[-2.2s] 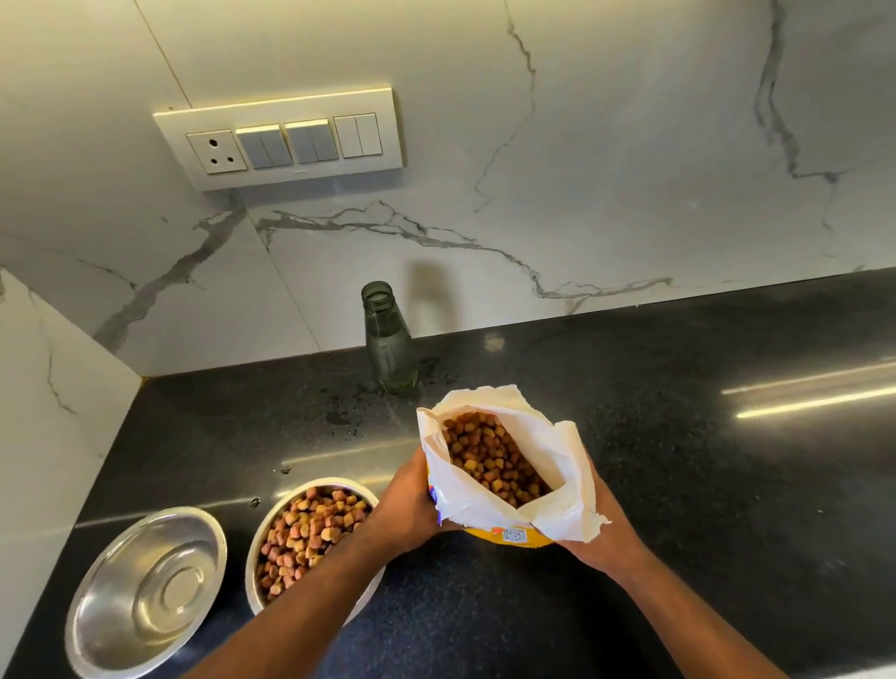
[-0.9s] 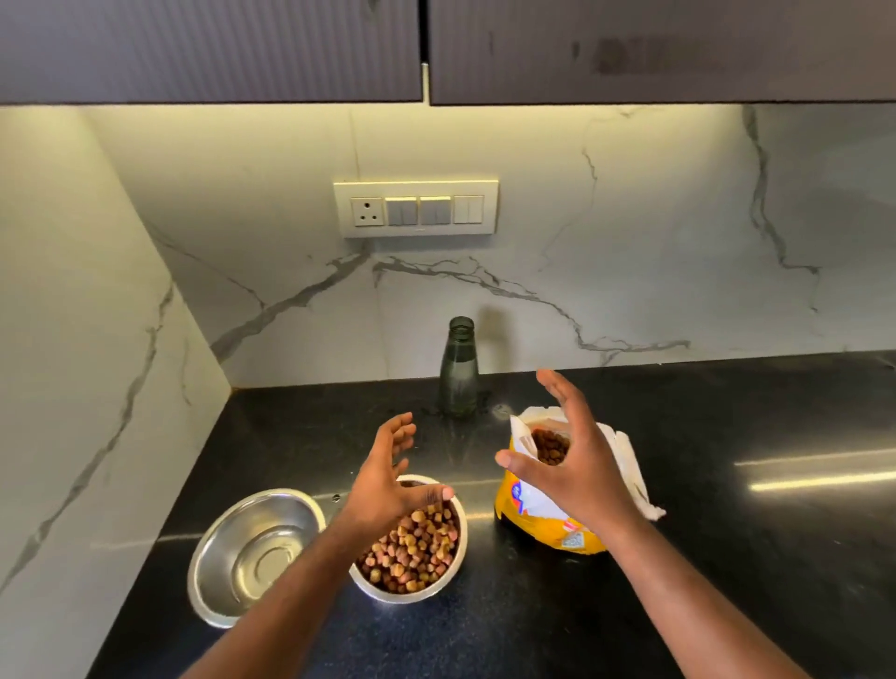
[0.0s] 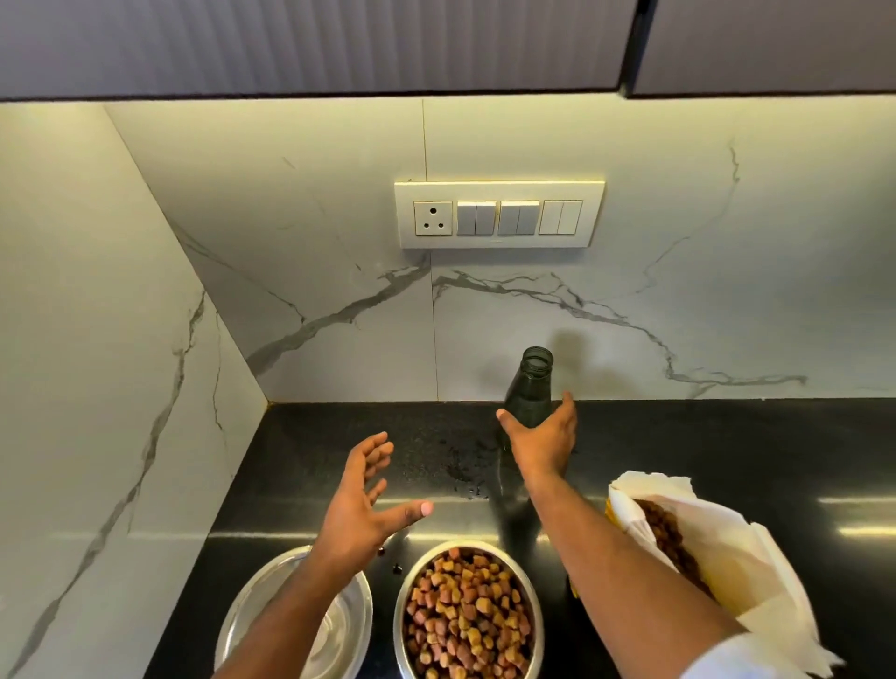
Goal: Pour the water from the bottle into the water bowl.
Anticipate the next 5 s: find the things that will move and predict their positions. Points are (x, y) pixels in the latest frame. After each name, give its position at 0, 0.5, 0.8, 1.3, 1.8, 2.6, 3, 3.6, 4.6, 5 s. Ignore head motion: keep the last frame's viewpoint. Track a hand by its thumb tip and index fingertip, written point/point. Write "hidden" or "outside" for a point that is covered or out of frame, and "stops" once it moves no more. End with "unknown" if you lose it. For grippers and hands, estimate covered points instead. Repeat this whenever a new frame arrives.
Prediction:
dark green bottle: (526, 399) (527, 400) (520, 404) (445, 438) (367, 503) (371, 532) (382, 524) (382, 525) (384, 524) (387, 519)
left hand: (433, 512)/(388, 435) (422, 481)/(395, 415) (418, 483)/(390, 417) (344, 554)/(299, 477) outside/(203, 619) outside/(205, 639) outside/(205, 632) outside/(205, 631) outside/(210, 629) outside/(215, 626)
right hand: (498, 412)/(567, 393) (493, 406)/(540, 392) (488, 414)/(529, 398) (414, 474)/(445, 418) (362, 563)/(356, 480) (386, 570)/(347, 500) (398, 558)/(355, 497) (402, 558)/(356, 497) stops

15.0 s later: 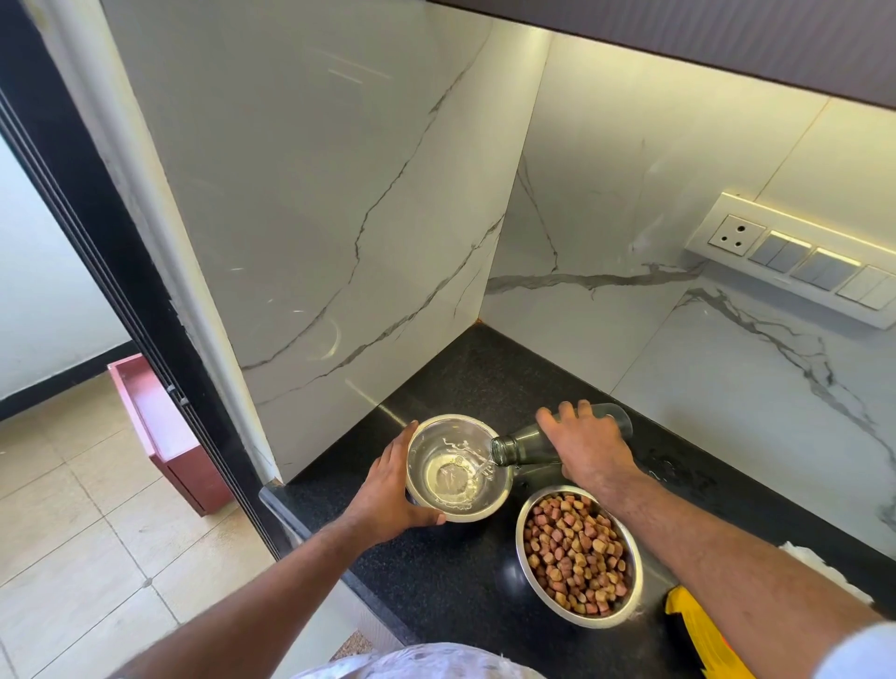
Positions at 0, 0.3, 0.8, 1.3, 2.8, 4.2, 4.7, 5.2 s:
dark green bottle: (556, 438) (555, 438) (557, 438) (558, 438) (557, 439) (549, 438) (596, 415) (666, 424)
left hand: (450, 515)/(413, 420) (451, 516)/(412, 420) (451, 515)/(414, 420) (452, 516)/(413, 419) (451, 512)/(414, 413) (455, 433)/(431, 391) (488, 401)/(477, 368) (548, 400)/(543, 371)
right hand: (566, 464)/(546, 410) (565, 465)/(545, 411) (567, 465)/(546, 409) (568, 466)/(548, 411) (569, 467)/(547, 410) (552, 467)/(551, 404) (572, 450)/(608, 405) (625, 434)/(672, 422)

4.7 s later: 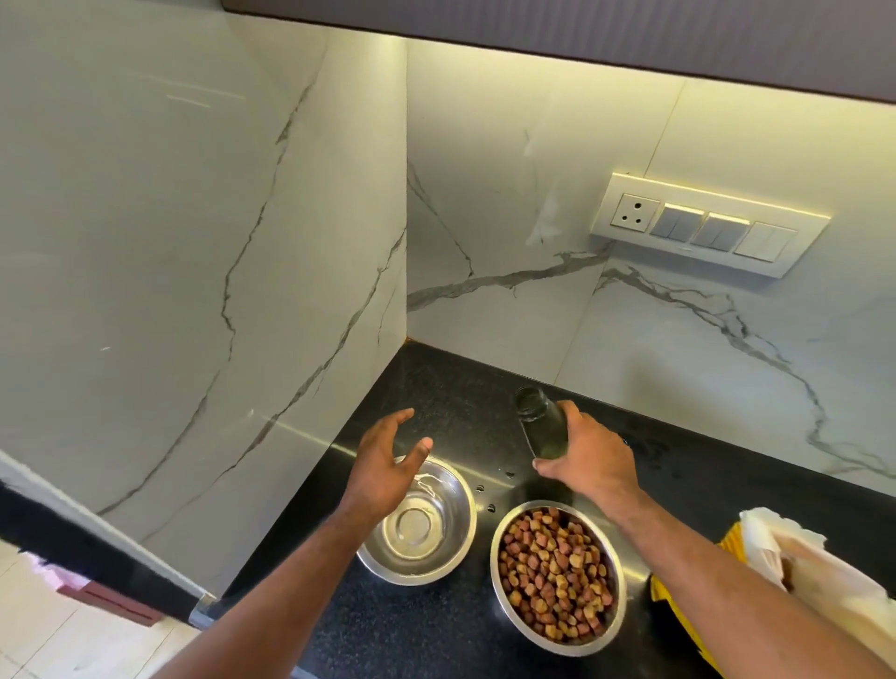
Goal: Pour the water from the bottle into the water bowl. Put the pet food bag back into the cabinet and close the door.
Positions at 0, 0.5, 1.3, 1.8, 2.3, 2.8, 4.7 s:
dark green bottle: (543, 426) (610, 417) (618, 417) stops
left hand: (429, 441)/(411, 406) (492, 419)/(482, 388) (561, 397)/(548, 370) (582, 340)/(572, 295) (554, 231)/(516, 150) (534, 91)/outside unknown
right hand: (528, 468)/(553, 409) (576, 433)/(617, 408) (589, 418)/(645, 401) (616, 357)/(701, 327) (731, 159)/(825, 117) outside unknown

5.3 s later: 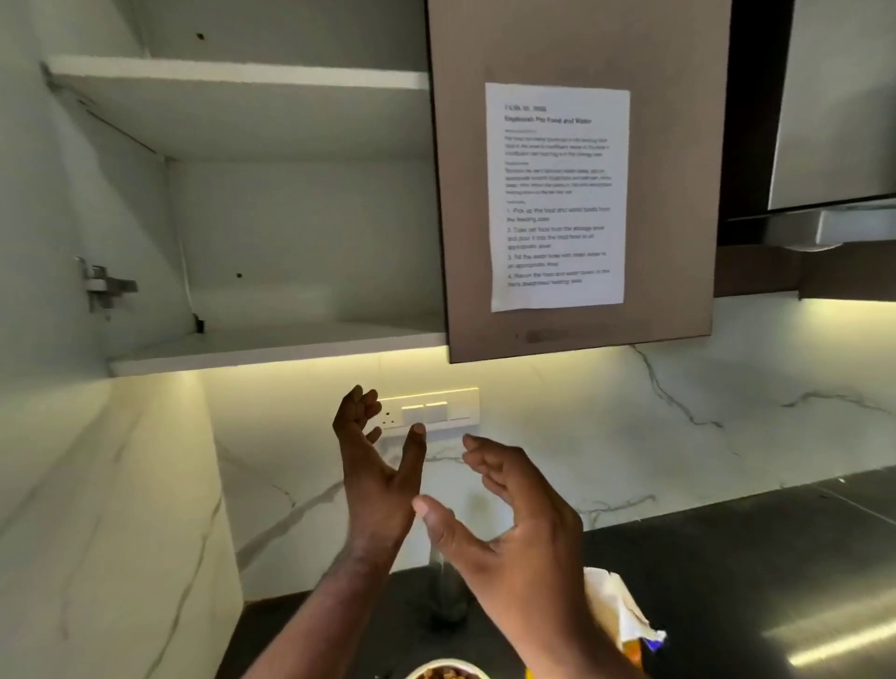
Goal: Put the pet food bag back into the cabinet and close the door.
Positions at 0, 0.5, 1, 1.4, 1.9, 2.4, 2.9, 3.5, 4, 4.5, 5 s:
yellow pet food bag: (613, 623) (613, 623) (582, 605) (584, 632) (571, 604) (477, 499) (380, 393) (351, 241) (359, 253) (337, 254) (315, 248)
right hand: (415, 510)/(458, 444) (559, 572)/(591, 524) (590, 665)/(655, 614) outside/(617, 651) outside/(606, 623) (492, 590)/(481, 552) (391, 454)/(393, 410) (370, 286)/(381, 258) (343, 307)/(376, 268) (328, 307)/(374, 271) (315, 310)/(376, 259)

